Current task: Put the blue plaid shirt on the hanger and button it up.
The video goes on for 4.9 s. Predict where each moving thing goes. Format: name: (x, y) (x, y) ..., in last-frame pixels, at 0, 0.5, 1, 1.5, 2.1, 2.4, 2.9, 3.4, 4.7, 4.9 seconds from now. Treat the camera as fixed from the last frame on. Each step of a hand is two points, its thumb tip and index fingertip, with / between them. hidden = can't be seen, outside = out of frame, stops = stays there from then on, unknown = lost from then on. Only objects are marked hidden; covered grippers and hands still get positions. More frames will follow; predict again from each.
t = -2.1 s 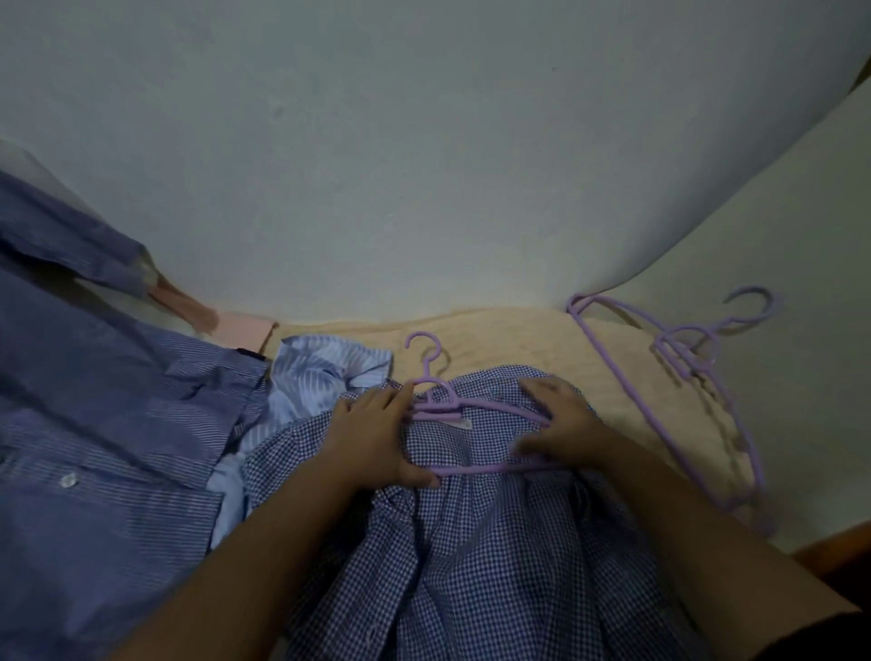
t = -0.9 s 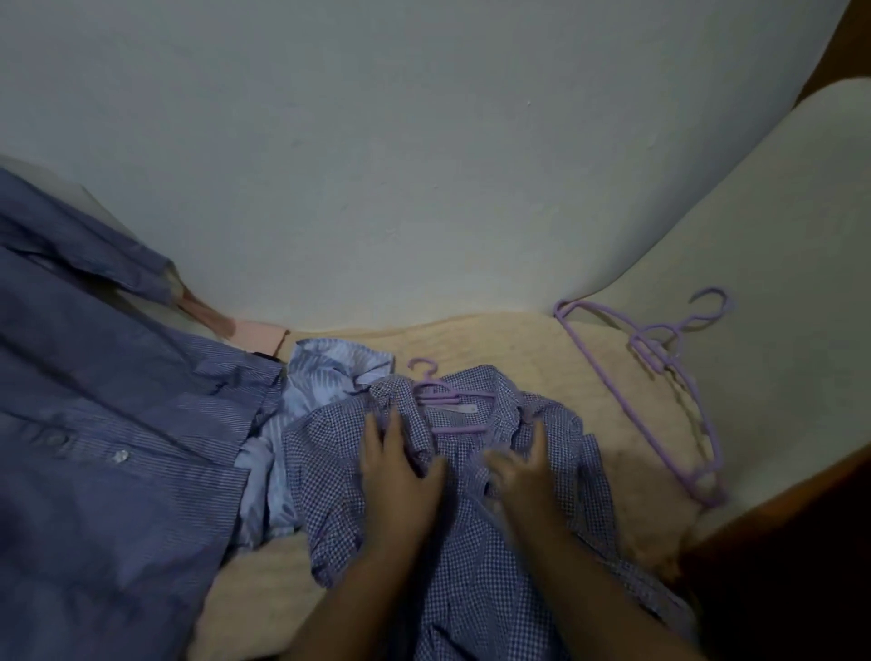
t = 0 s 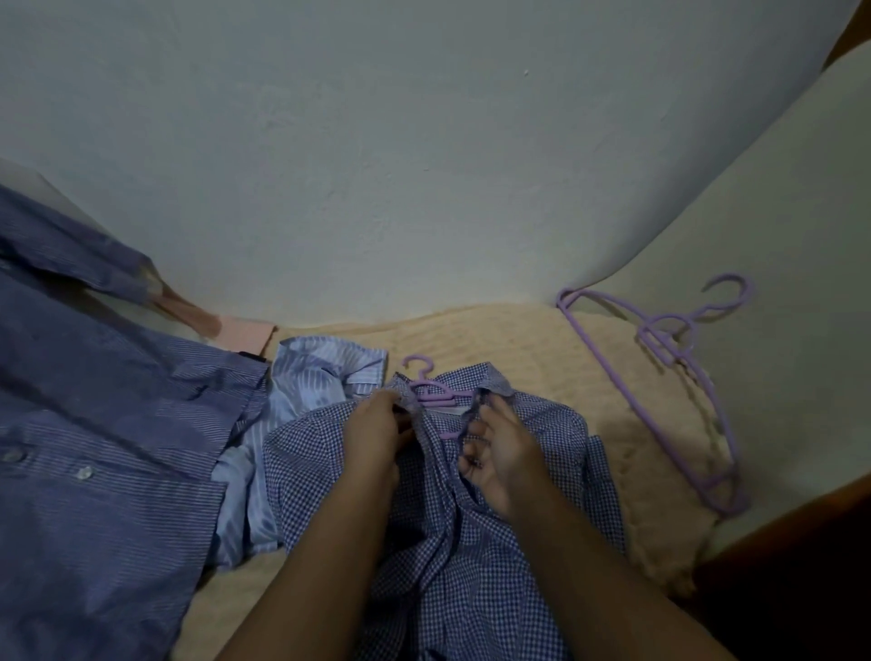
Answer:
blue plaid shirt: (449, 511) (450, 522) (444, 509) (440, 510) (452, 507) (454, 508) (449, 515) (448, 517) (470, 579) (470, 567)
left hand: (395, 396)/(407, 399) (423, 421)/(403, 410) (416, 411)/(392, 392) (421, 430)/(398, 413) (442, 415)/(429, 400) (441, 427)/(428, 406) (428, 425)/(426, 409) (445, 432)/(426, 415) (443, 558)/(408, 500) (459, 501)/(427, 452)
right hand: (482, 410)/(480, 393) (455, 437)/(458, 411) (450, 417)/(438, 421) (448, 430)/(438, 435) (454, 415)/(447, 424) (452, 419)/(449, 429) (438, 432)/(447, 419) (458, 425)/(452, 445) (494, 551)/(493, 546) (489, 489)/(488, 499)

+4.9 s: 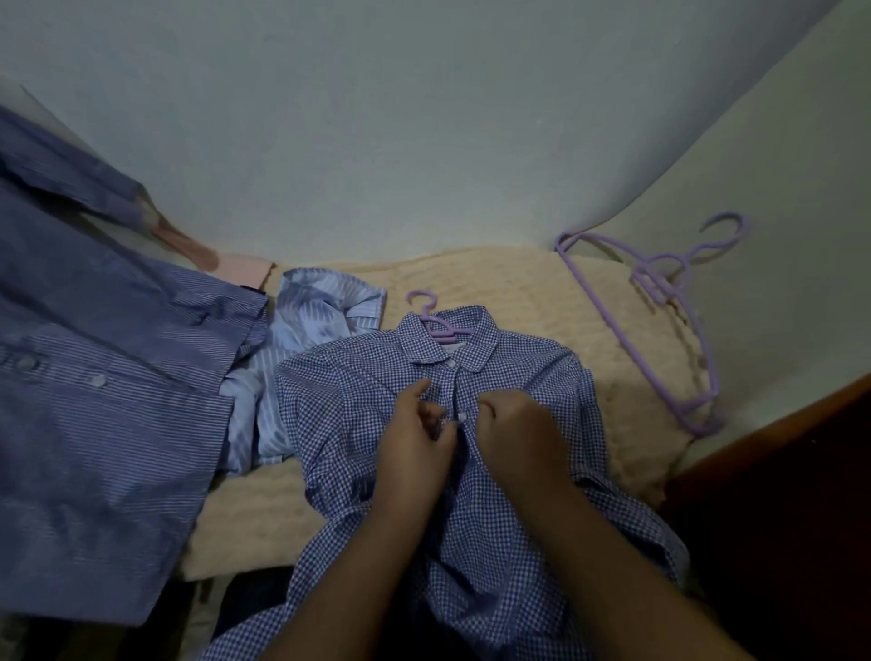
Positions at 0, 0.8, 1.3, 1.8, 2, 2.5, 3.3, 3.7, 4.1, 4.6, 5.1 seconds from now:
left hand: (455, 417)/(425, 374) (439, 421)/(416, 400) (448, 414)/(414, 389) (449, 419)/(414, 389) (448, 421)/(412, 387) (445, 419)/(410, 395) (449, 413)/(416, 387) (450, 411)/(421, 385) (460, 424)/(429, 388) (464, 419)/(433, 383) (447, 407)/(429, 391)
right hand: (483, 406)/(481, 416) (467, 419)/(470, 445) (463, 416)/(467, 434) (463, 412)/(457, 422) (458, 411)/(449, 414) (462, 411)/(454, 413) (467, 413)/(462, 406) (463, 409)/(452, 405) (460, 409)/(459, 406) (463, 412)/(474, 407) (463, 401)/(468, 390)

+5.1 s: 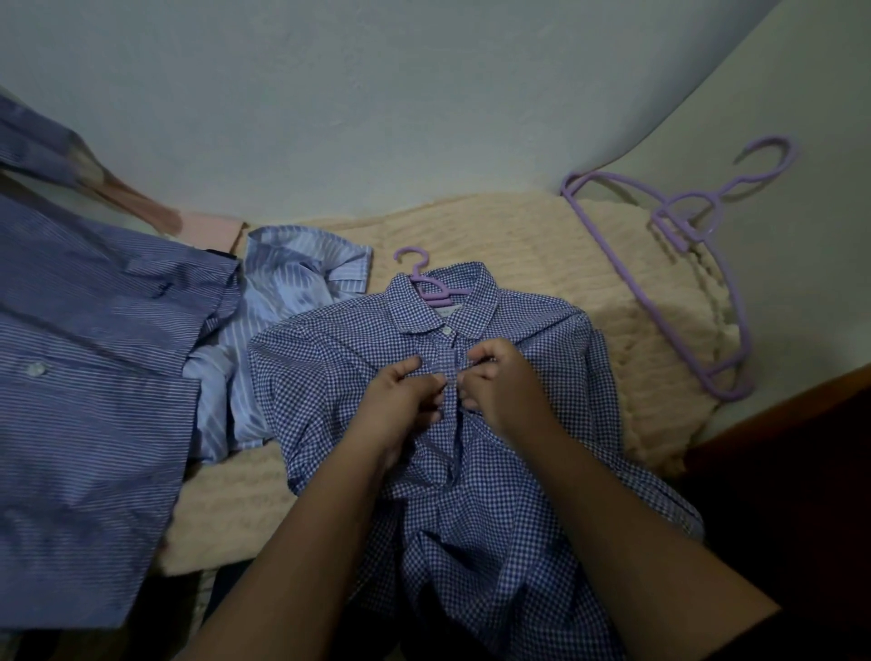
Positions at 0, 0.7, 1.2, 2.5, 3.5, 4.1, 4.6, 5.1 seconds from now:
blue plaid shirt: (456, 443) (447, 389) (453, 415) (452, 381) (450, 383) stops
left hand: (442, 378)/(423, 361) (412, 293)/(404, 290) (417, 475)/(405, 429) (449, 390)/(418, 363) (446, 385)/(420, 365) (448, 390)/(422, 366) (454, 397)/(433, 365) (454, 399)/(430, 369)
right hand: (460, 372)/(465, 359) (469, 296)/(471, 267) (545, 429)/(561, 377) (465, 382)/(453, 386) (466, 385)/(455, 383) (466, 382)/(458, 377) (459, 386)/(447, 371) (458, 396)/(442, 390)

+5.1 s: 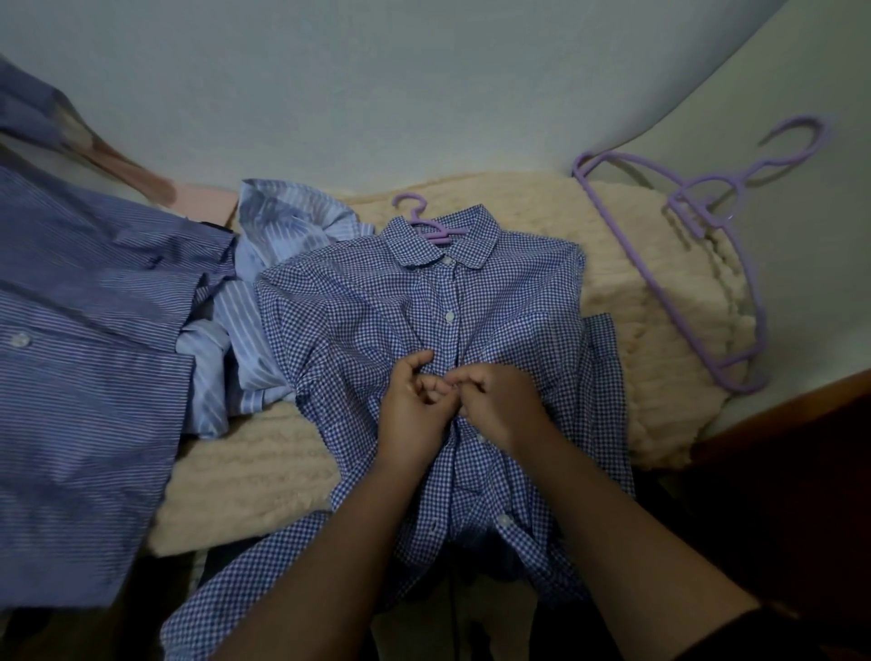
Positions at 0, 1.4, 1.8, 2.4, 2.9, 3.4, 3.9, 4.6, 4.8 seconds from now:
blue plaid shirt: (446, 371) (451, 404) stops
left hand: (456, 384)/(432, 352) (441, 454)/(430, 424) (452, 467)/(430, 424) (452, 453)/(432, 425) (474, 470)/(445, 426) (461, 471)/(437, 420) (460, 465)/(443, 416) (450, 455)/(433, 425) (454, 457)/(436, 423)
right hand: (461, 381)/(444, 374) (478, 449)/(481, 477) (474, 450)/(466, 466) (478, 452)/(461, 440) (469, 446)/(456, 435) (465, 454)/(454, 444) (465, 446)/(455, 441) (461, 448)/(459, 438) (468, 447)/(462, 440)

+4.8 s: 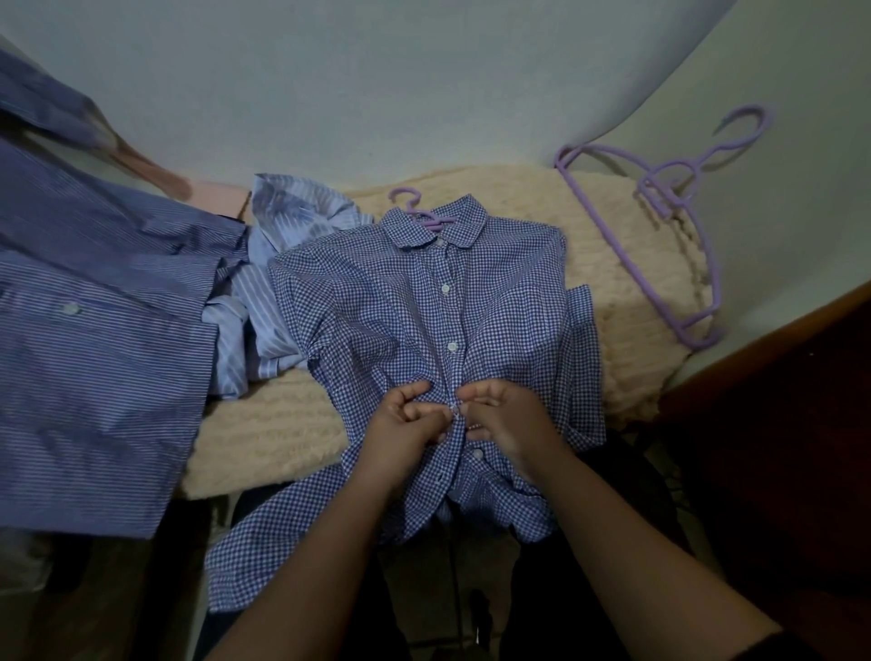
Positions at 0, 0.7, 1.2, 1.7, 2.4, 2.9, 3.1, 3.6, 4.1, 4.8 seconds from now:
blue plaid shirt: (446, 367) (448, 365) (446, 367) (435, 350) (445, 332) (444, 351) (441, 356) (429, 329) (445, 339) (442, 336)
left hand: (448, 412)/(432, 384) (455, 415)/(436, 381) (420, 368)/(386, 324) (358, 313)/(349, 288) (394, 250)/(387, 219) (409, 410)/(379, 374) (390, 411)/(370, 376) (457, 328)/(458, 301) (438, 346)/(418, 309) (432, 344)/(411, 324)
right hand: (460, 403)/(455, 395) (465, 405)/(448, 400) (471, 368)/(491, 325) (490, 311)/(491, 321) (508, 264)/(511, 235) (465, 419)/(489, 370) (490, 423)/(485, 378) (491, 301)/(484, 278) (478, 316)/(481, 299) (446, 359)/(452, 320)

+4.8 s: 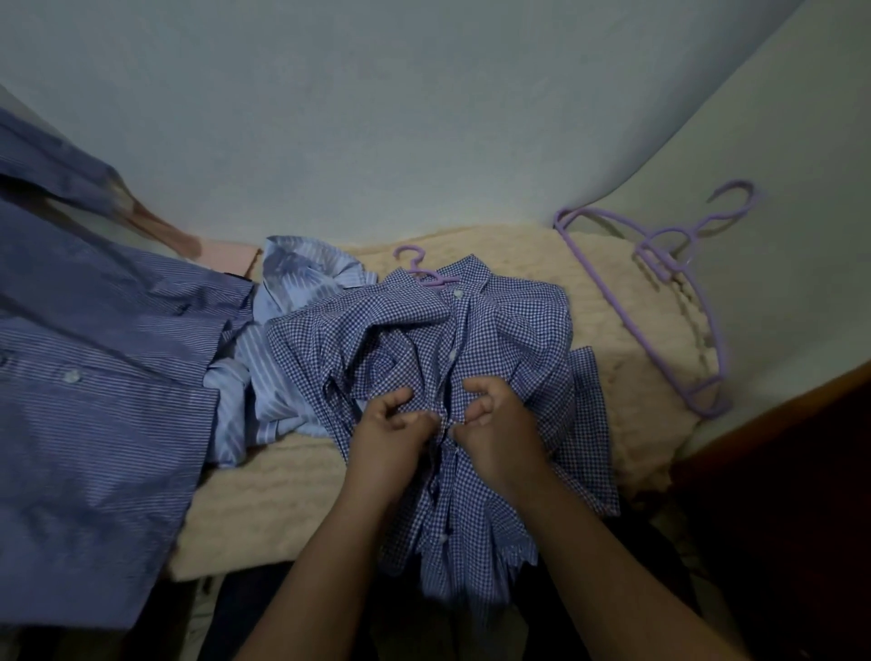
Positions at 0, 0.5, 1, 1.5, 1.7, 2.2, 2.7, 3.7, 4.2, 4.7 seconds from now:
blue plaid shirt: (446, 402) (446, 401) (446, 402) (448, 395) (449, 391) (447, 400) (443, 399) (442, 407) (440, 417) (441, 435)
left hand: (436, 410)/(414, 389) (437, 394)/(415, 372) (430, 388)/(418, 379) (451, 407)/(424, 375) (458, 411)/(431, 375) (449, 417)/(425, 378) (446, 420)/(420, 378) (455, 481)/(438, 452) (414, 467)/(404, 450) (427, 513)/(396, 464)
right hand: (451, 426)/(457, 385) (456, 399)/(462, 369) (453, 399)/(464, 363) (457, 395)/(459, 371) (453, 390)/(462, 370) (455, 392)/(470, 369) (452, 394)/(475, 390) (459, 461)/(456, 444) (447, 477)/(451, 486) (448, 498)/(443, 483)

